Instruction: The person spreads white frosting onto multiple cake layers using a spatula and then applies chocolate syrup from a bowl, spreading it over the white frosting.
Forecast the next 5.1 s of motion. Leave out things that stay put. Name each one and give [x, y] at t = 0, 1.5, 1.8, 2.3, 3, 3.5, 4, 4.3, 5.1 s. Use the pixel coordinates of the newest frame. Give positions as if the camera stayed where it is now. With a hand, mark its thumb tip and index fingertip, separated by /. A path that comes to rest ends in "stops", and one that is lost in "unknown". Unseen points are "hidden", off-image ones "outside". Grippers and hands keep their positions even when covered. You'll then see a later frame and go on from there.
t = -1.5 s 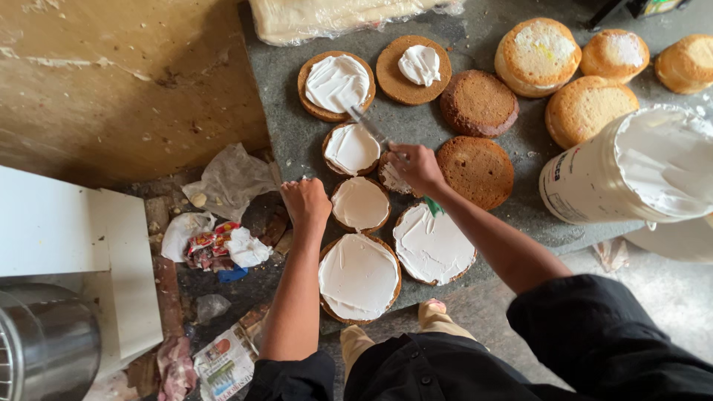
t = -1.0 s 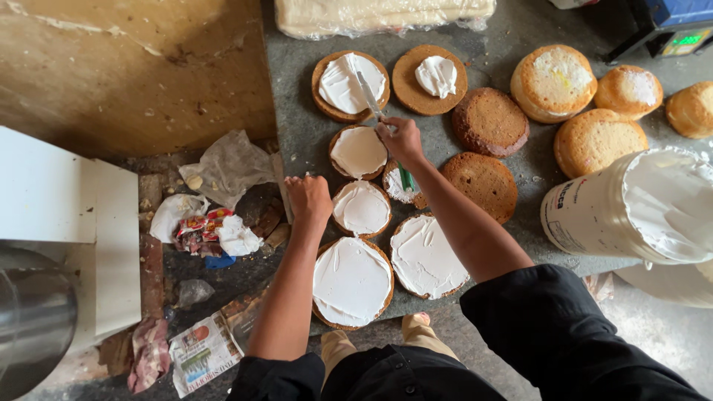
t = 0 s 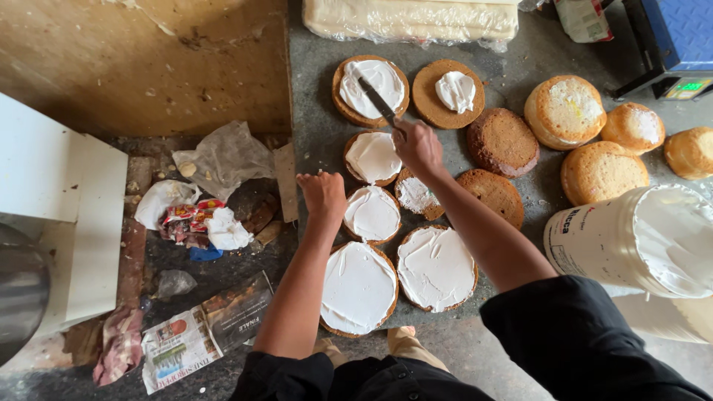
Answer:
metal spatula with green handle: [391, 119] [396, 126] [409, 143] [436, 170] [465, 175] [513, 187] [511, 202] [491, 219] [488, 208]
left hand: [331, 192]/[329, 188] [336, 193]/[333, 193] [335, 192]/[333, 187] [333, 186]/[329, 184] [336, 181]/[328, 173] [333, 191]/[323, 177] stops
right hand: [402, 124]/[397, 120] [403, 135]/[399, 131] [411, 148]/[412, 142] [431, 164]/[428, 153] [460, 196]/[471, 183] [503, 223]/[515, 195] [503, 240]/[513, 214] [493, 249]/[493, 228] [489, 241]/[492, 220]

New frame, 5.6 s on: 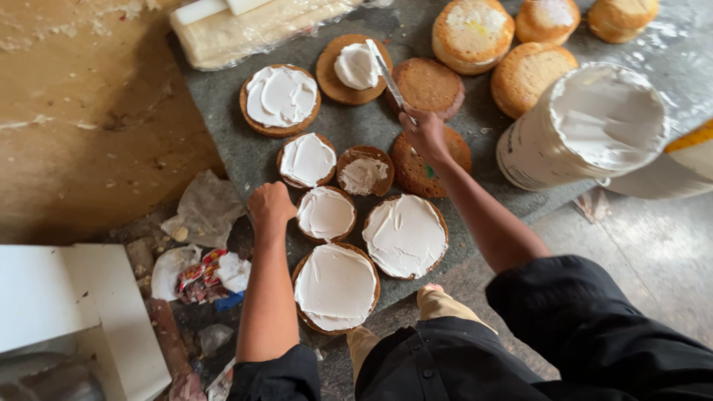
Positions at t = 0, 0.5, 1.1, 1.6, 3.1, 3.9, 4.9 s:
metal spatula with green handle: [400, 100] [395, 96] [400, 103] [380, 90] [621, 196] [460, 163] [388, 117]
right hand: [402, 119]/[403, 113] [401, 103]/[399, 99] [411, 116]/[408, 108] [388, 95]/[391, 98] [620, 226]/[624, 217] [480, 206]/[480, 181] [398, 131]/[399, 130]

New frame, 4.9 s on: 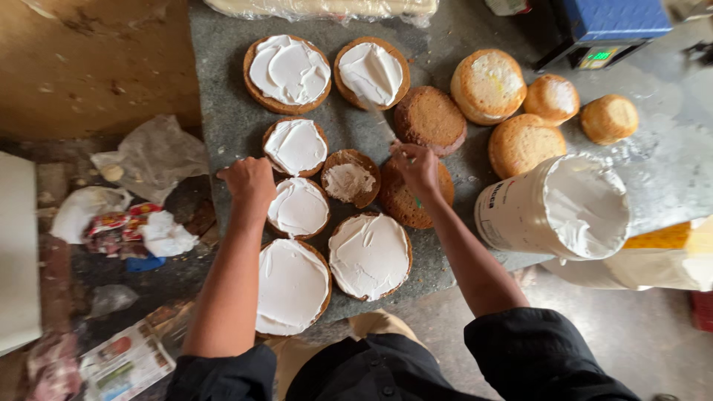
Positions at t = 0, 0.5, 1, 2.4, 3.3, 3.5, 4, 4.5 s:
metal spatula with green handle: [390, 131] [402, 105] [395, 108] [390, 142] [395, 120] [408, 125] [392, 116] [431, 191]
left hand: [261, 184]/[261, 177] [262, 179]/[262, 175] [264, 183]/[262, 177] [266, 178]/[265, 171] [262, 181]/[260, 171] [262, 177]/[261, 168] [260, 175]/[258, 170] [262, 163]/[260, 156]
right hand: [395, 148]/[395, 148] [414, 119]/[409, 120] [398, 128]/[399, 129] [399, 173]/[397, 169] [402, 137]/[401, 133] [409, 142]/[406, 146] [393, 129]/[389, 131] [434, 223]/[438, 209]

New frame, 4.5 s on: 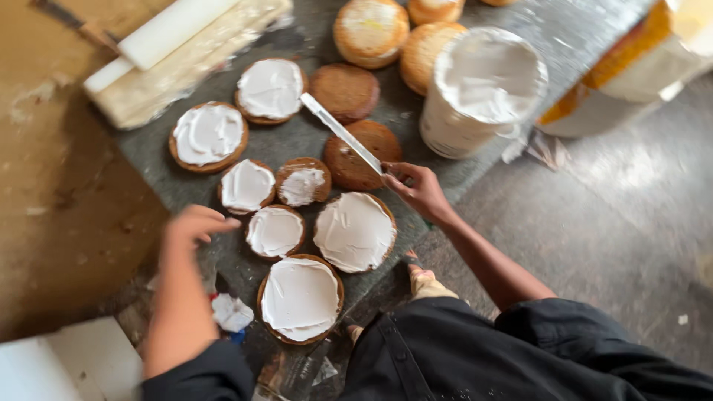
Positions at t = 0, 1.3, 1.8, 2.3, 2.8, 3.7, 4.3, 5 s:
metal spatula with green handle: [368, 156] [407, 203] [380, 228] [372, 252] [349, 281] [354, 270] [523, 147] [647, 176]
left hand: [231, 227]/[229, 222] [249, 236]/[212, 220] [279, 316]/[251, 319] [274, 306]/[261, 305] [280, 321]/[269, 314] [283, 337]/[278, 330] [287, 308]/[277, 310] [330, 249]/[321, 247]
right hand: [386, 179]/[385, 165] [440, 224]/[429, 200] [418, 246]/[410, 227] [413, 269]/[405, 254] [384, 286]/[378, 281] [384, 275]/[376, 269] [516, 159]/[510, 150] [671, 217]/[667, 194]

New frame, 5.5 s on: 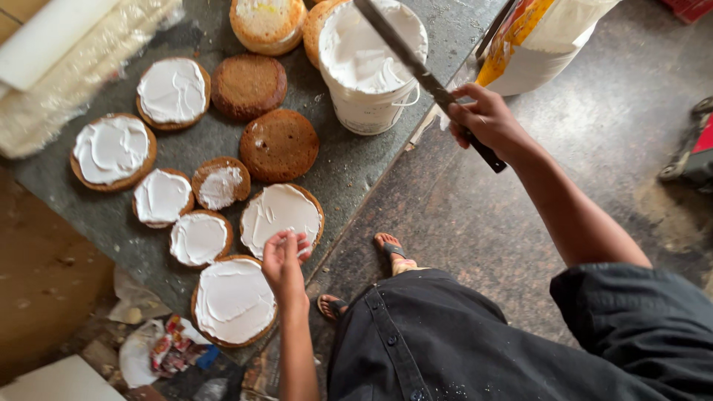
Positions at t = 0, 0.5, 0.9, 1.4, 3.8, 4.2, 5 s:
metal spatula with green handle: [429, 84] [462, 87] [500, 100] [533, 59] hidden outside [444, 38]
left hand: [289, 236]/[289, 233] [284, 234]/[282, 232] [322, 164]/[319, 161] [316, 152]/[317, 150] [455, 324]/[439, 324] [425, 312]/[411, 311] [414, 199]/[405, 198]
right hand: [452, 107]/[449, 103] [484, 100]/[490, 116] [528, 112]/[533, 132] [566, 78]/[567, 91] unknown

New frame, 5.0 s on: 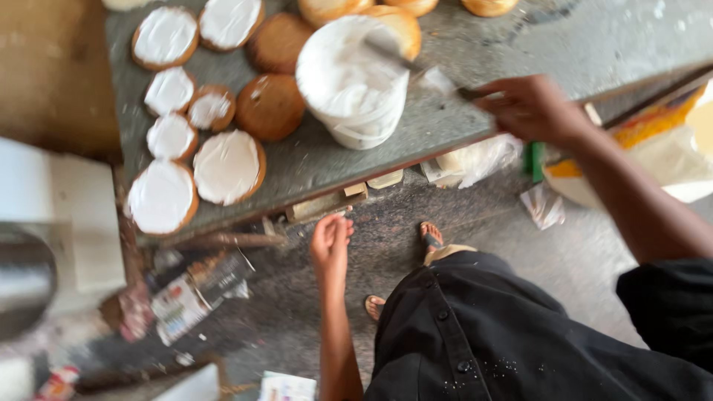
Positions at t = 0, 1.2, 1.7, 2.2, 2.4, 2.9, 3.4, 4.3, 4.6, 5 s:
metal spatula with green handle: [448, 87] [712, 170] outside outside outside [663, 147] [471, 136] [294, 142] [311, 179] [338, 185]
white bowl of chocolate syrup: hidden hidden hidden outside outside [552, 111] [351, 153] [230, 143] [253, 161] [291, 164]
left hand: [340, 221]/[341, 215] [646, 75]/[643, 72] unknown
right hand: [489, 110]/[479, 98] outside/[703, 184] outside outside outside [658, 192]/[653, 184] [509, 145]/[493, 136] [307, 141]/[294, 146] [318, 184]/[305, 179] [345, 195]/[331, 180]

